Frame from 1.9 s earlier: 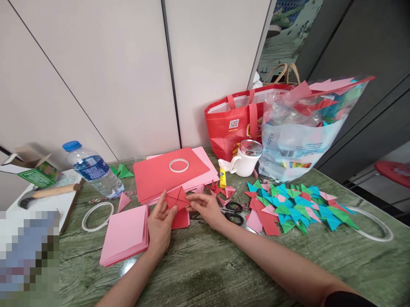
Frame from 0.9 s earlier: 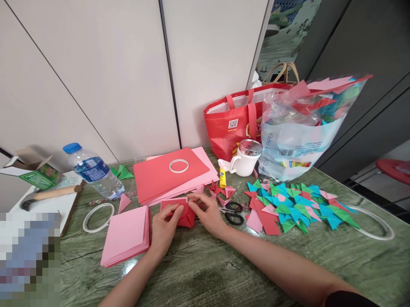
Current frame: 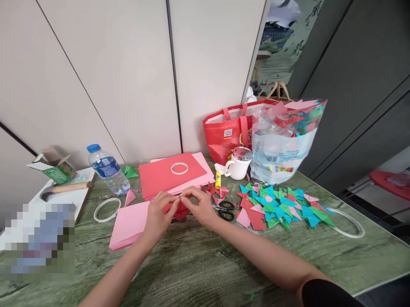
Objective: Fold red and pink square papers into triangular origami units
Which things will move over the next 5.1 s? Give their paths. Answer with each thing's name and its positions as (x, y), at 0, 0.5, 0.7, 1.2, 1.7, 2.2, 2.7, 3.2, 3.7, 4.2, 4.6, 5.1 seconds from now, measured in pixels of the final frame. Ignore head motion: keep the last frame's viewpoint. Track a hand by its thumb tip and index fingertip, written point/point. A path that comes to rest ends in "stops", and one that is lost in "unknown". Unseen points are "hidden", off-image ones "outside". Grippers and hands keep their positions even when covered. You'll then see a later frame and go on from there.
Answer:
red paper folded into a triangle: (179, 205) (175, 212) (179, 217) (180, 217) (181, 216) (182, 213) (180, 213) (181, 213) (181, 214) (182, 213) (182, 214) (181, 221)
left hand: (179, 201)/(182, 203) (173, 214)/(175, 212) (176, 218)/(178, 214) (176, 224)/(179, 220) (179, 225)/(182, 221) (181, 224)/(181, 224) (180, 219)/(166, 215) (181, 220)/(170, 217) (181, 220)/(171, 215) (182, 223)/(173, 208) (181, 224)/(180, 216) (175, 218)/(173, 213)
right hand: (182, 198)/(182, 201) (182, 210)/(179, 209) (186, 212)/(182, 211) (185, 222)/(185, 217) (183, 224)/(184, 221) (183, 222)/(185, 222) (184, 221)/(195, 215) (184, 221)/(192, 211) (182, 222)/(185, 215) (183, 220)/(187, 210) (184, 222)/(185, 210) (182, 224)/(183, 221)

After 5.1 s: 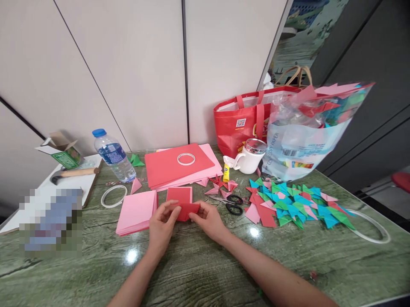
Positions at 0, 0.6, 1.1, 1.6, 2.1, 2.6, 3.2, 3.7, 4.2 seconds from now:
left hand: (180, 208)/(178, 203) (184, 209)/(187, 206) (194, 218)/(196, 226) (191, 214)/(194, 220) (187, 213)/(182, 211) (187, 214)/(186, 210) (187, 215)/(187, 215) (186, 213)/(187, 209) (186, 214)/(186, 211)
right hand: (188, 214)/(189, 211) (189, 216)/(190, 202) (191, 210)/(191, 205) (190, 213)/(193, 206) (188, 217)/(188, 211) stops

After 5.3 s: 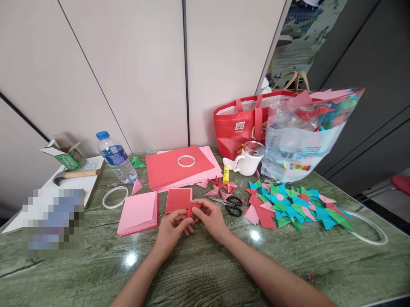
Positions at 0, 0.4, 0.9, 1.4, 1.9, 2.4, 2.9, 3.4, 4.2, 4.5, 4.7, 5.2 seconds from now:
red paper folded into a triangle: (192, 210) (193, 211) (193, 212) (190, 211) (187, 209) (187, 210) (219, 183) stops
red square paper: (178, 200) (178, 200) (178, 200) (178, 200) (178, 200) (178, 200) (178, 200) (179, 200) (178, 203) (178, 201) (183, 203) (190, 204)
left hand: (193, 218)/(192, 215) (193, 218)/(193, 218) (195, 221)/(195, 223) (192, 216)/(191, 222) (190, 215)/(189, 221) (190, 214)/(187, 225) (181, 213)/(179, 200) (175, 211)/(179, 204) (170, 207)/(169, 199) (167, 206)/(169, 203) (173, 212)/(177, 208) (185, 215)/(172, 191)
right hand: (192, 208)/(191, 204) (191, 213)/(190, 208) (190, 216)/(189, 212) (191, 215)/(192, 204) (192, 208)/(193, 211) (192, 209)/(193, 214) (212, 193)/(209, 189) (198, 199)/(195, 211) (191, 206)/(189, 200) (192, 202)/(192, 192) (188, 211)/(191, 191) (193, 205)/(192, 207)

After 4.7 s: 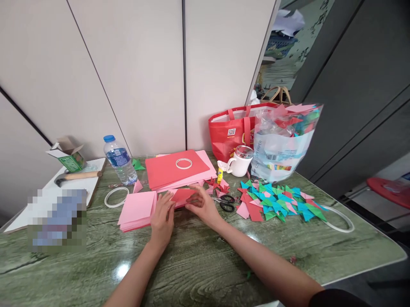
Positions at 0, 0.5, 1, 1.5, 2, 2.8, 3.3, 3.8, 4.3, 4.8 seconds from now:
red square paper: (183, 196) (189, 198) (187, 201) (187, 203) (187, 203) (188, 204) (187, 202) (187, 202) (185, 203) (183, 203)
left hand: (174, 207)/(177, 203) (184, 209)/(172, 189) (181, 205)/(178, 200) (183, 205)/(182, 200) (182, 204)/(184, 201) (181, 204)/(182, 200) (180, 203)/(180, 200) (180, 203)/(180, 200) (179, 204)/(179, 201) (188, 208)/(185, 206)
right hand: (186, 206)/(189, 188) (191, 201)/(190, 203) (188, 206)/(189, 196) (188, 205)/(188, 200) (187, 205)/(187, 203) (187, 205)/(187, 203) (187, 204)/(189, 200) (188, 202)/(191, 201) (188, 202)/(191, 206) (189, 202)/(192, 206)

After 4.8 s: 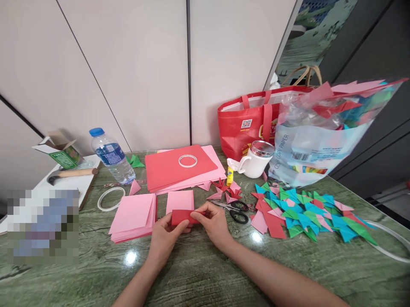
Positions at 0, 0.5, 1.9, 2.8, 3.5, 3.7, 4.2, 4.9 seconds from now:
red square paper: (183, 217) (184, 219) (184, 216) (189, 213) (190, 211) (191, 209) (186, 210) (178, 208)
left hand: (190, 220)/(187, 216) (190, 222)/(186, 221) (176, 214)/(179, 216) (184, 218)/(184, 215) (182, 219)/(184, 219) (181, 217)/(182, 211) (181, 214)/(179, 214) (169, 208)/(168, 206)
right hand: (191, 212)/(196, 216) (191, 213)/(195, 217) (186, 221)/(192, 219) (187, 220)/(192, 208) (188, 218)/(192, 208) (189, 216)/(193, 207) (191, 212)/(192, 205) (198, 209)/(193, 204)

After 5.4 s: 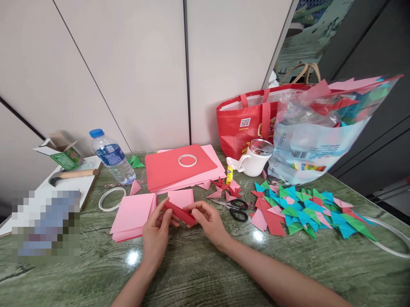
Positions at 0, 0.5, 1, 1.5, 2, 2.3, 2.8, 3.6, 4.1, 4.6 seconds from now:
red square paper: (180, 213) (179, 211) (179, 214) (177, 216) (180, 218) (187, 212) (183, 211) (184, 213) (184, 215) (187, 218)
left hand: (172, 209)/(169, 198) (179, 212)/(171, 194) (174, 212)/(169, 197) (174, 210)/(168, 199) (179, 212)/(176, 206) (179, 222)/(185, 205) (180, 216)/(179, 216) (180, 214)/(171, 196) (182, 215)/(180, 211) (185, 217)/(183, 214)
right hand: (192, 209)/(187, 211) (188, 217)/(188, 210) (197, 211)/(188, 211) (195, 213)/(186, 211) (181, 237)/(181, 222) (187, 219)/(191, 220) (184, 226)/(184, 216) (190, 215)/(190, 204) (190, 216)/(189, 208) (190, 214)/(189, 214)

